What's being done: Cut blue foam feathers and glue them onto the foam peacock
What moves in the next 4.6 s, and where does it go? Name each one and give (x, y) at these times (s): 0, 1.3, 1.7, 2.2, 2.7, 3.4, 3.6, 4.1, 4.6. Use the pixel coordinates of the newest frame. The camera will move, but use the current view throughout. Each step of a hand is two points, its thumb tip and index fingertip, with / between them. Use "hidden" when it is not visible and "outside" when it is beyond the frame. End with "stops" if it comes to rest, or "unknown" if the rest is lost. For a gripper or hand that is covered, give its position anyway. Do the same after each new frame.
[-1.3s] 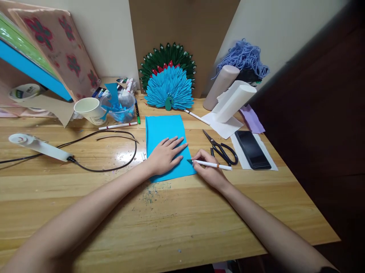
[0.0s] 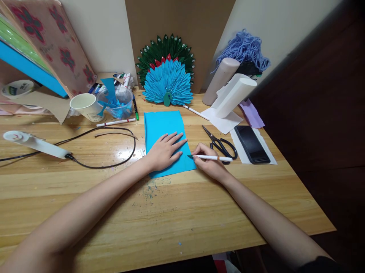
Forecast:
blue foam sheet: (168, 142) (168, 142) (168, 142) (168, 142) (168, 142) (168, 142) (168, 142) (177, 134) (178, 138)
white marker with green tip: (210, 158) (201, 168) (199, 166) (201, 173) (200, 164) (209, 166) (208, 165) (206, 161) (204, 163)
right hand: (194, 157)/(195, 157) (188, 164)/(184, 161) (187, 162)/(188, 161) (188, 172)/(188, 172) (187, 162)/(187, 160) (192, 165)/(196, 168) (191, 165)/(194, 169) (195, 152)/(188, 152) (191, 159)/(191, 157)

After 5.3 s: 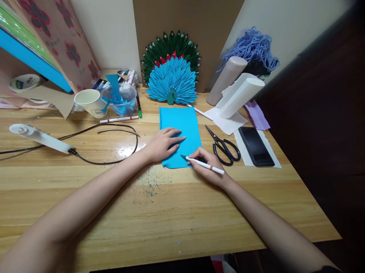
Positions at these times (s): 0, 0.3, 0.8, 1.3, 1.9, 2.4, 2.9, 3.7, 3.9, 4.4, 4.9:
blue foam sheet: (180, 136) (180, 136) (180, 136) (180, 136) (180, 136) (180, 136) (180, 136) (180, 136) (180, 136) (187, 135) (189, 137)
white marker with green tip: (203, 165) (205, 166) (204, 161) (212, 162) (204, 160) (203, 164) (209, 156) (212, 162) (212, 161) (209, 158) (208, 165)
right hand: (191, 161)/(192, 161) (191, 166)/(193, 166) (192, 157)/(192, 156) (196, 160)/(200, 162) (192, 156)/(192, 156) (191, 162)/(191, 162) (196, 153)/(197, 155) (196, 159)/(199, 161) (195, 160)/(197, 163) (198, 151)/(191, 149) (193, 160)/(189, 157)

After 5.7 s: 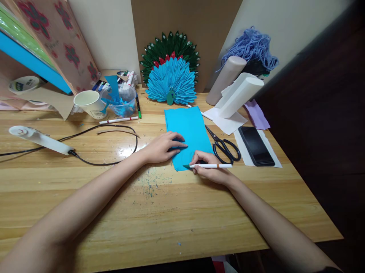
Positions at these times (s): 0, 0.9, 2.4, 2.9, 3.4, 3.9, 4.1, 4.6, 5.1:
blue foam sheet: (189, 137) (189, 137) (189, 137) (189, 137) (189, 137) (188, 139) (184, 139) (182, 135) (177, 135)
white marker with green tip: (208, 166) (213, 162) (207, 166) (206, 159) (215, 161) (226, 147) (218, 151) (219, 150) (215, 156)
left hand: (181, 152)/(188, 147) (180, 152)/(189, 147) (180, 151)/(189, 148) (180, 151)/(189, 147) (180, 151)/(189, 147) (178, 146)/(183, 147) (181, 145)/(178, 145) (186, 165)/(196, 162) (186, 159)/(198, 151)
right hand: (193, 167)/(194, 167) (197, 158)/(199, 161) (193, 169)/(193, 168) (193, 156)/(192, 155) (199, 163)/(200, 165) (214, 137)/(207, 137) (207, 144)/(200, 145) (208, 142)/(199, 137) (200, 152)/(200, 152)

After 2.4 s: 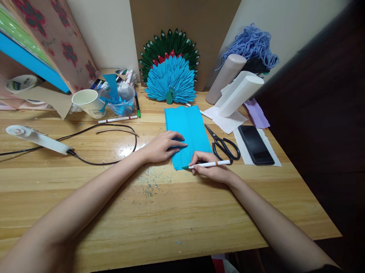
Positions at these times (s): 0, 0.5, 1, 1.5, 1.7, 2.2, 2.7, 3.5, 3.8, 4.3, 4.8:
blue foam sheet: (188, 136) (188, 136) (188, 136) (188, 139) (184, 138) (181, 134) (176, 134) stops
white marker with green tip: (207, 165) (206, 158) (215, 160) (225, 145) (218, 150) (218, 149) (215, 155) (216, 155) (216, 158) stops
left hand: (180, 150)/(189, 147) (180, 150)/(188, 147) (180, 150)/(188, 147) (177, 145)/(183, 146) (180, 144)/(178, 144) (185, 164)/(196, 161) (186, 158)/(197, 150) (185, 158)/(198, 151) (185, 158)/(197, 152) stops
right hand: (193, 168)/(193, 167) (193, 155)/(191, 154) (198, 162)/(200, 164) (214, 136)/(207, 136) (207, 143)/(199, 144) (208, 141)/(199, 136) (199, 152)/(199, 152) (200, 154)/(199, 154) (200, 159)/(199, 159) (200, 162)/(199, 162) (201, 162)/(201, 161)

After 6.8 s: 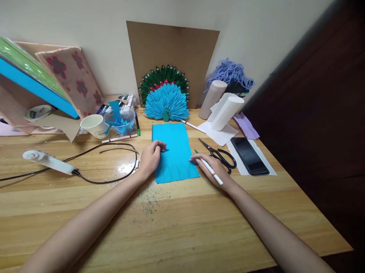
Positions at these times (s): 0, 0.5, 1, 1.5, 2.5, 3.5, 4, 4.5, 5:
blue foam sheet: (173, 152) (175, 158) (182, 154) stops
white marker with green tip: (210, 169) (212, 169) (201, 182) (201, 181) (193, 182) (197, 180) (197, 182) (200, 182) (200, 180)
left hand: (158, 146)/(166, 146) (165, 149)/(171, 149) (177, 169)/(183, 157) (173, 188)/(186, 158) (171, 171)/(185, 161) stops
right hand: (197, 160)/(190, 159) (199, 160)/(194, 161) (187, 180)/(184, 178) (187, 179)/(185, 178) (181, 179)/(180, 178) (183, 178)/(184, 178) (184, 177)/(184, 178) stops

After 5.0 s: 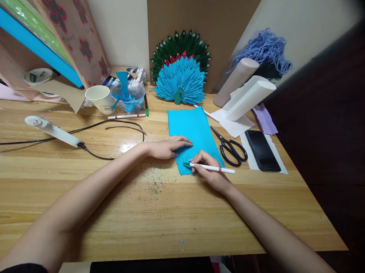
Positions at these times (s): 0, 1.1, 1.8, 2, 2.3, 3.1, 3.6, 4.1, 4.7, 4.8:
white marker with green tip: (210, 168) (206, 171) (208, 172) (209, 169) (206, 168) (212, 168) (212, 165) (211, 164) (213, 161) (214, 161)
small white marker cap: (142, 145) (142, 145) (142, 145) (142, 145) (142, 145) (142, 145) (142, 145) (140, 152) hidden hidden
left hand: (178, 155)/(194, 148) (177, 155)/(194, 148) (177, 155)/(195, 148) (178, 155)/(194, 148) (178, 154)/(194, 148) (177, 154)/(194, 147) (157, 119)/(163, 116) (145, 145)/(142, 139) (155, 148)/(157, 149) (169, 146)/(171, 146)
right hand: (194, 164)/(195, 166) (190, 171)/(191, 173) (192, 173)/(194, 175) (192, 168)/(194, 169) (192, 164)/(192, 164) (197, 169)/(197, 172) (199, 159)/(196, 158) (199, 157)/(196, 154) (203, 155)/(198, 150) (204, 155)/(198, 151)

